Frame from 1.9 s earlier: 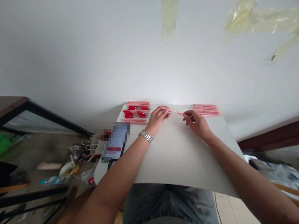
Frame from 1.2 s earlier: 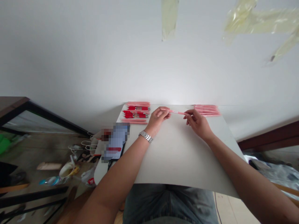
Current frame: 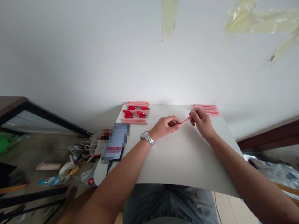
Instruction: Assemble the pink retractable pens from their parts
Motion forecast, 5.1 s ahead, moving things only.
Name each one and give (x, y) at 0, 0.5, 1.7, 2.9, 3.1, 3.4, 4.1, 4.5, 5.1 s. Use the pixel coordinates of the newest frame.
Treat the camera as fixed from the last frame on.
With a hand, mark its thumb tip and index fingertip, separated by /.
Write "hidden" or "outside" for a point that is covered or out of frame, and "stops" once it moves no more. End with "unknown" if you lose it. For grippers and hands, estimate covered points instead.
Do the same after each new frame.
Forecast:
left hand: (182, 127)/(181, 126) (183, 125)/(183, 125) (182, 125)/(179, 124) (182, 125)/(178, 123) (182, 125)/(178, 124) (182, 125)/(178, 123) (182, 125)/(178, 123) (182, 124)/(177, 122) (181, 122)/(177, 120)
right hand: (191, 111)/(191, 116) (189, 113)/(187, 111) (185, 116)/(187, 111) (185, 116)/(186, 111) (185, 117)/(186, 111) (185, 117)/(186, 111) (184, 117)/(186, 109) (185, 116)/(186, 110) (186, 116)/(186, 118)

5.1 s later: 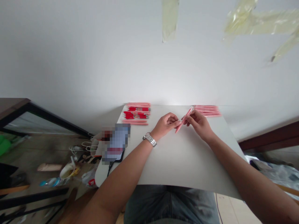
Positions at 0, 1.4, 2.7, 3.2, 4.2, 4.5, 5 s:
pink retractable pen: (184, 121) (183, 121) (199, 109) (204, 109) (205, 117) stops
left hand: (182, 123)/(178, 121) (178, 118)/(176, 118) (175, 114)/(174, 116) stops
right hand: (187, 116)/(187, 119) (185, 121)/(181, 120) (200, 111)/(197, 110) (206, 109)/(203, 108) (204, 110)/(202, 109) (205, 111)/(203, 110) (207, 118)/(205, 111)

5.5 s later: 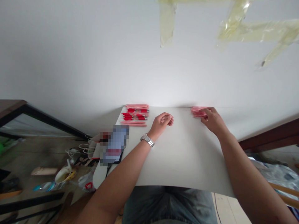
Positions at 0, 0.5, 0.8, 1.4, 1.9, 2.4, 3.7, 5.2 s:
left hand: (173, 116)/(173, 119) (173, 116)/(172, 119) (173, 116)/(173, 119) (173, 116)/(172, 118) (172, 116)/(172, 118) (160, 113)/(162, 114) (149, 116)/(151, 115) (159, 109)/(160, 108)
right hand: (203, 118)/(199, 112) (203, 118)/(200, 111) (203, 118)/(199, 111) (191, 116)/(196, 119) (185, 119)/(189, 123) stops

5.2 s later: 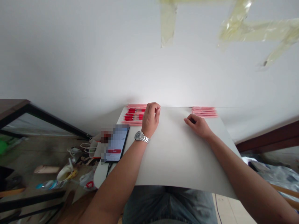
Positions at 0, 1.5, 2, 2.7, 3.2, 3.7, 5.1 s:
pink retractable pen: hidden (174, 118) (175, 118) (176, 116) (180, 113) (185, 117) (179, 122)
left hand: (160, 110)/(161, 108) (166, 112)/(165, 113) (166, 112)/(165, 113) (169, 115)/(167, 114) (171, 117)/(167, 117) (177, 123)/(171, 122) (172, 117)/(173, 116)
right hand: (185, 120)/(189, 123) (183, 121)/(181, 121) (183, 122)/(181, 121) (185, 119)/(185, 115) (184, 120)/(181, 116) (185, 118)/(181, 118) (182, 123)/(179, 122)

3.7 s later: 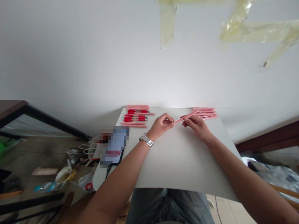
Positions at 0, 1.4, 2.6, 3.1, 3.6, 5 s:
pink retractable pen: (185, 118) (179, 123) stops
left hand: (177, 124)/(171, 123) (172, 118)/(173, 117) stops
right hand: (185, 119)/(181, 119) (182, 124)/(179, 123) (182, 123)/(179, 125) stops

